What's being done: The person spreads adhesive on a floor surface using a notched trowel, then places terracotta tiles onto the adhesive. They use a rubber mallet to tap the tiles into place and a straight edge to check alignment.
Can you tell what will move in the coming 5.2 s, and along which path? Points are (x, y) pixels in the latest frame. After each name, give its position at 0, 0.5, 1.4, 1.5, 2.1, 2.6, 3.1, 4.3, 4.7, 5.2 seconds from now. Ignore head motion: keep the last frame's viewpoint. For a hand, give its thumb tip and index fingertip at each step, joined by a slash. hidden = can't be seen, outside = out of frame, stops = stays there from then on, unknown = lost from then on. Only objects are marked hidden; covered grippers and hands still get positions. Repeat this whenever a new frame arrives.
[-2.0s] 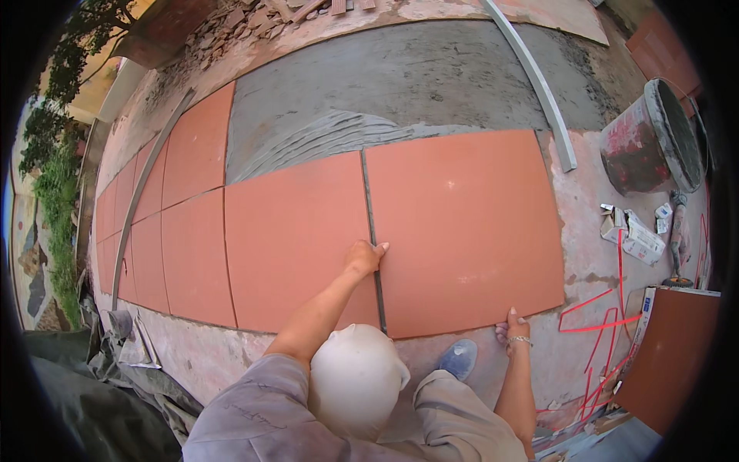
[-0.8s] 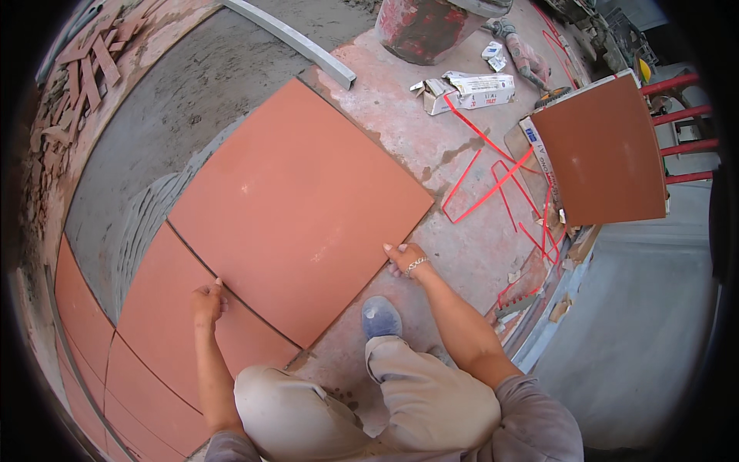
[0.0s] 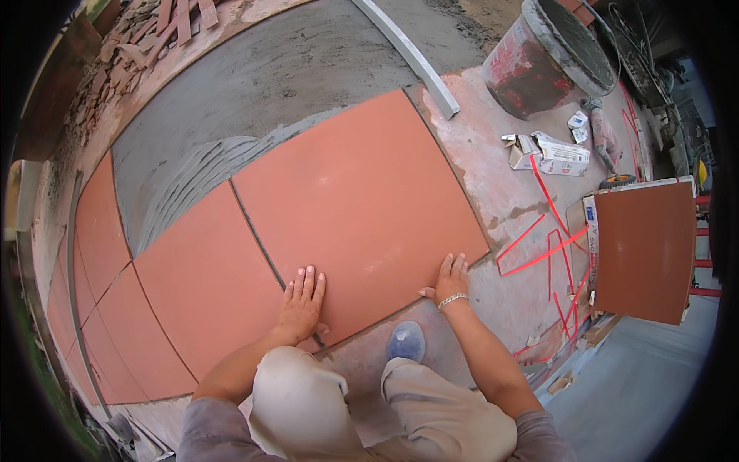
large square terracotta tile: (358, 210) (360, 215) (366, 222) (363, 226) (357, 219) stops
rubber mallet with teal handle: (446, 398) (446, 398) (446, 398) (446, 398) (446, 398) (446, 398) (446, 398) (450, 316) (427, 291) (429, 286)

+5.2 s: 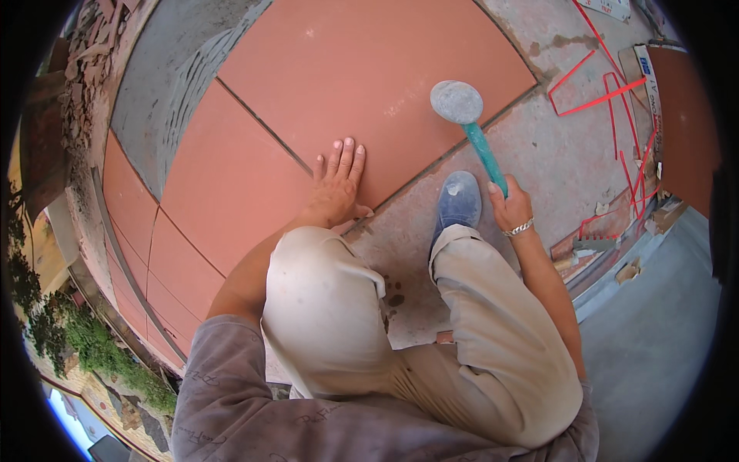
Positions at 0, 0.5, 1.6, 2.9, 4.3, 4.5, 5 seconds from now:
rubber mallet with teal handle: (471, 127) (468, 133) (447, 78) (533, 4) stops
right hand: (488, 182)/(498, 185) (491, 183)/(502, 186) (471, 130)/(482, 134) (546, 56)/(561, 60) (542, 60)/(558, 56) stops

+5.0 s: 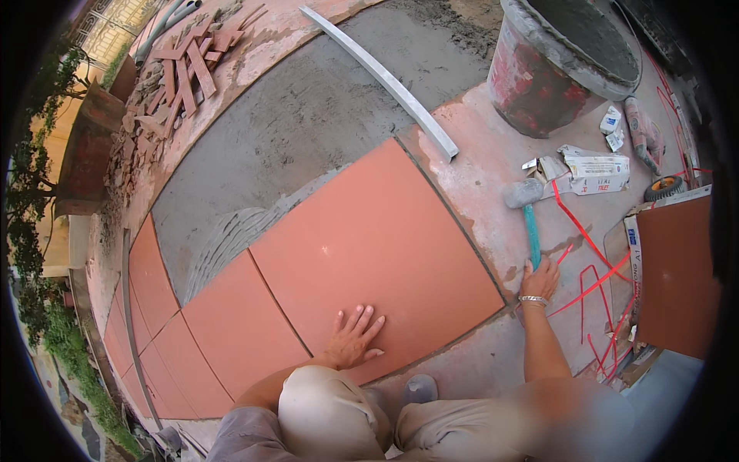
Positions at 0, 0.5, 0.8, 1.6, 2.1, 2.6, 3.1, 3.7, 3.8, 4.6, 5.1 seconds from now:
rubber mallet with teal handle: (528, 211) (519, 279) (471, 338) (475, 330) (436, 310) (369, 264) (315, 249) (307, 265) (317, 274) (384, 348) (353, 346)
left hand: (380, 351)/(381, 317) (380, 352)/(378, 317) (377, 352)/(373, 315) (382, 353)/(380, 316) (358, 362)/(334, 330) (327, 344)/(297, 311) (323, 341)/(292, 305) (323, 340)/(291, 306) (323, 341)/(291, 306) (323, 340)/(292, 304) (303, 353)/(262, 329)
right hand: (528, 266)/(543, 259) (509, 336)/(508, 341) (459, 383)/(460, 389) (464, 376)/(468, 382) (460, 351)/(473, 341) (395, 302)/(406, 291) (349, 277)/(366, 271) (341, 290)/(357, 283) (347, 297)/(362, 288) (413, 355)/(416, 340) (383, 360)/(388, 343)

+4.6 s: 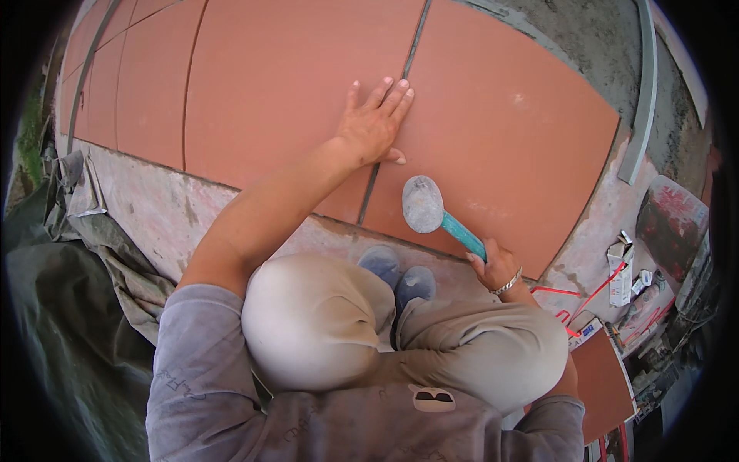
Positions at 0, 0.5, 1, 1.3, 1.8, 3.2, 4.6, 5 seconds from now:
rubber mallet with teal handle: (442, 219) (427, 196) (381, 188) (379, 187) (378, 163) (473, 196) (493, 242) (493, 242)
silver aluminium straight edge: (647, 81) (647, 81) (647, 81) (647, 81) (647, 81) (647, 81) (631, 94) (627, 97)
left hand: (401, 158)/(410, 92) (360, 151)/(334, 82) (323, 172)/(296, 107) (323, 173)/(296, 108) (322, 174)/(296, 109) (379, 182)/(391, 134) (381, 187)/(392, 136) (562, 145)/(549, 110)
right hand: (468, 255)/(482, 244) (455, 241)/(470, 228) (430, 224)/(449, 214) (428, 219)/(448, 212) (425, 200)/(445, 193) (471, 249)/(478, 251) (546, 172)/(566, 173) (552, 250)/(569, 252)

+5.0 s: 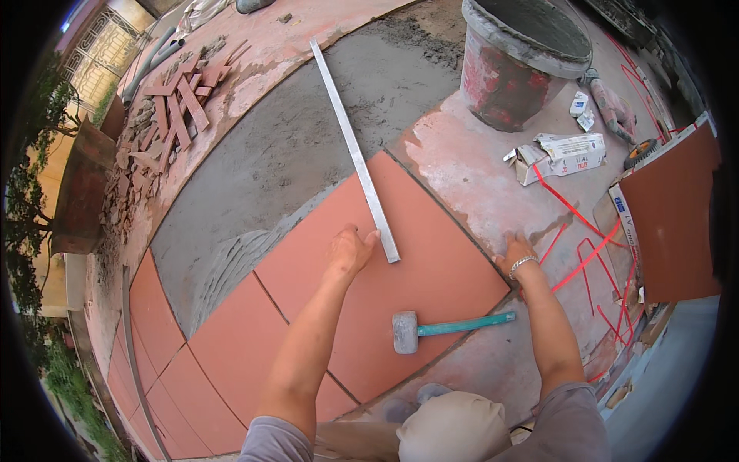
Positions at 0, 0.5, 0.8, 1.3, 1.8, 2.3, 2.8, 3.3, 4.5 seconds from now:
rubber mallet with teal handle: (425, 330) (425, 330) (425, 330) (425, 330) (425, 330) (425, 330) (425, 330) (425, 330) (589, 340)
silver aluminium straight edge: (352, 148) (336, 162) (367, 184) (354, 189) (360, 190) (261, 249) (251, 417) (272, 417) (277, 412)
left hand: (375, 238)/(351, 235) (328, 280)/(312, 275) (307, 326)/(293, 320) (311, 291)/(297, 272) (345, 228)/(329, 215) (256, 302)/(241, 295) (283, 448)/(271, 450) (318, 454)/(307, 455) (337, 337)/(325, 317)
right hand: (493, 260)/(509, 234) (491, 262)/(508, 235) (490, 263)/(508, 235) (488, 259)/(502, 247) (488, 258)/(505, 235) (490, 260)/(509, 235) (498, 263)/(511, 230) (468, 309)/(475, 280) (529, 411)/(540, 415)

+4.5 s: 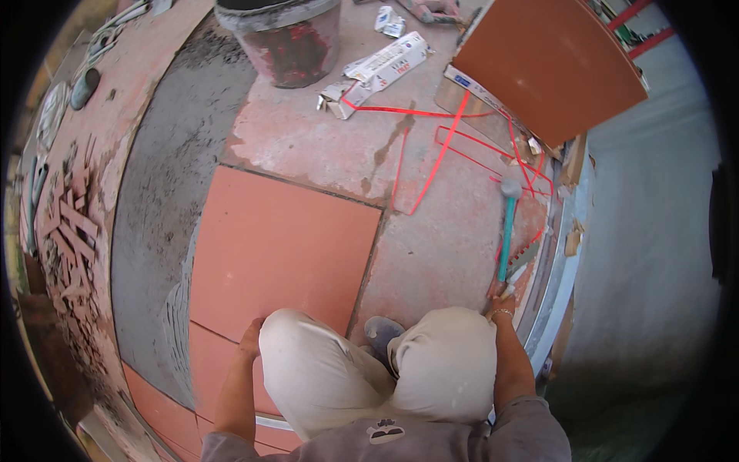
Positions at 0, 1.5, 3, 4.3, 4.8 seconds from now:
large square terracotta tile: (283, 256) (283, 256) (283, 256) (278, 272) (260, 268)
rubber mallet with teal handle: (509, 209) (429, 241) hidden hidden hidden
notched trowel with wooden handle: (520, 266) (220, 163) (210, 160) (201, 165) (227, 89)
left hand: (278, 331)/(262, 321) (318, 335)/(285, 329) (304, 275)/(287, 304) (287, 167)/(268, 160) (280, 181)/(262, 169)
right hand: (494, 297)/(509, 295) (237, 157)/(239, 148) (226, 152)/(226, 144) (212, 156)/(215, 143) (211, 106)/(218, 109)

